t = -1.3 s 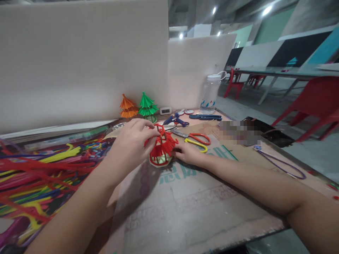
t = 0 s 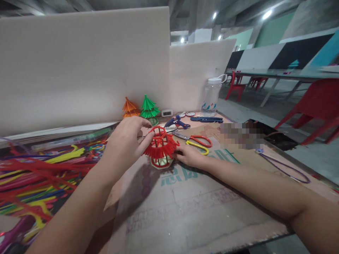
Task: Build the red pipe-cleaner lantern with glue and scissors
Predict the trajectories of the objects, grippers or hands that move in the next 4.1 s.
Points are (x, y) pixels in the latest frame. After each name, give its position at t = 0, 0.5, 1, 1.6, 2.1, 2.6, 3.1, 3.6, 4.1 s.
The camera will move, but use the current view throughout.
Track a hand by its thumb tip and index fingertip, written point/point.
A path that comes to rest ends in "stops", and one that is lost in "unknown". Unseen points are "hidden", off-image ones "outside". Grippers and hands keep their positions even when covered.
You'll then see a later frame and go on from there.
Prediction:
left hand: (151, 132)/(150, 127) (152, 133)/(151, 135) (158, 137)/(160, 137) (151, 132)/(145, 135) (114, 140)/(113, 142) (128, 154)/(129, 155) (123, 157)/(124, 158) (124, 168)/(124, 169) (114, 155)/(111, 160)
right hand: (172, 156)/(171, 158) (173, 156)/(169, 156) (173, 156)/(171, 158) (175, 152)/(172, 153) (175, 151)/(173, 153) (182, 142)/(179, 141) (185, 142)/(185, 137) (194, 136)/(192, 137) (180, 144)/(183, 145)

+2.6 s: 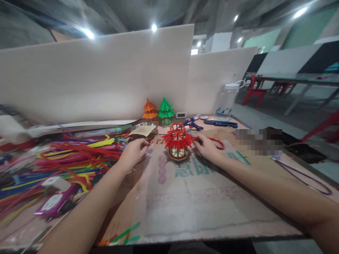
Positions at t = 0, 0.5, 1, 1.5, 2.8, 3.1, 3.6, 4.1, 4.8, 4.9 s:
small dark thread snips: hidden hidden hidden hidden (207, 144) (201, 144) (199, 147) (197, 148) stops
left hand: (148, 147)/(148, 148) (142, 150)/(143, 151) (143, 159)/(143, 161) (137, 147)/(133, 151) (181, 163)/(177, 170) (168, 152)/(160, 142) (176, 152)/(173, 139) (172, 151)/(172, 145) stops
right hand: (195, 141)/(192, 141) (198, 142)/(198, 138) (207, 138)/(205, 138) (193, 144)/(195, 145) (204, 147)/(201, 151) (203, 143)/(193, 148) (200, 149)/(196, 157) (198, 148)/(195, 157) stops

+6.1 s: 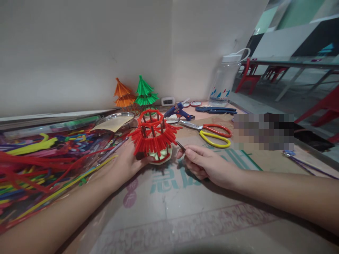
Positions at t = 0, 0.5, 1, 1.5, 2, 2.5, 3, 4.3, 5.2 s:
left hand: (154, 155)/(152, 143) (154, 155)/(152, 143) (155, 156)/(152, 143) (153, 156)/(151, 146) (153, 154)/(152, 140) (156, 156)/(156, 144) (153, 156)/(151, 144) (153, 157)/(154, 152) (154, 156)/(154, 151)
right hand: (183, 149)/(179, 159) (182, 151)/(179, 160) (184, 148)/(181, 159) (182, 150)/(181, 161) (186, 145)/(181, 157) (188, 143)/(182, 153) (188, 143)/(181, 156) (184, 153)/(182, 158) (185, 153)/(182, 157)

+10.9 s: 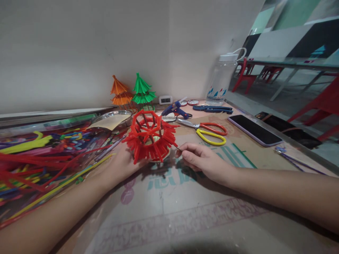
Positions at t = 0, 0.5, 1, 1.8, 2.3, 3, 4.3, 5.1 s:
left hand: (152, 154)/(150, 151) (152, 154)/(151, 149) (152, 154)/(151, 150) (152, 155)/(150, 151) (153, 155)/(152, 147) (150, 153)/(150, 145) stops

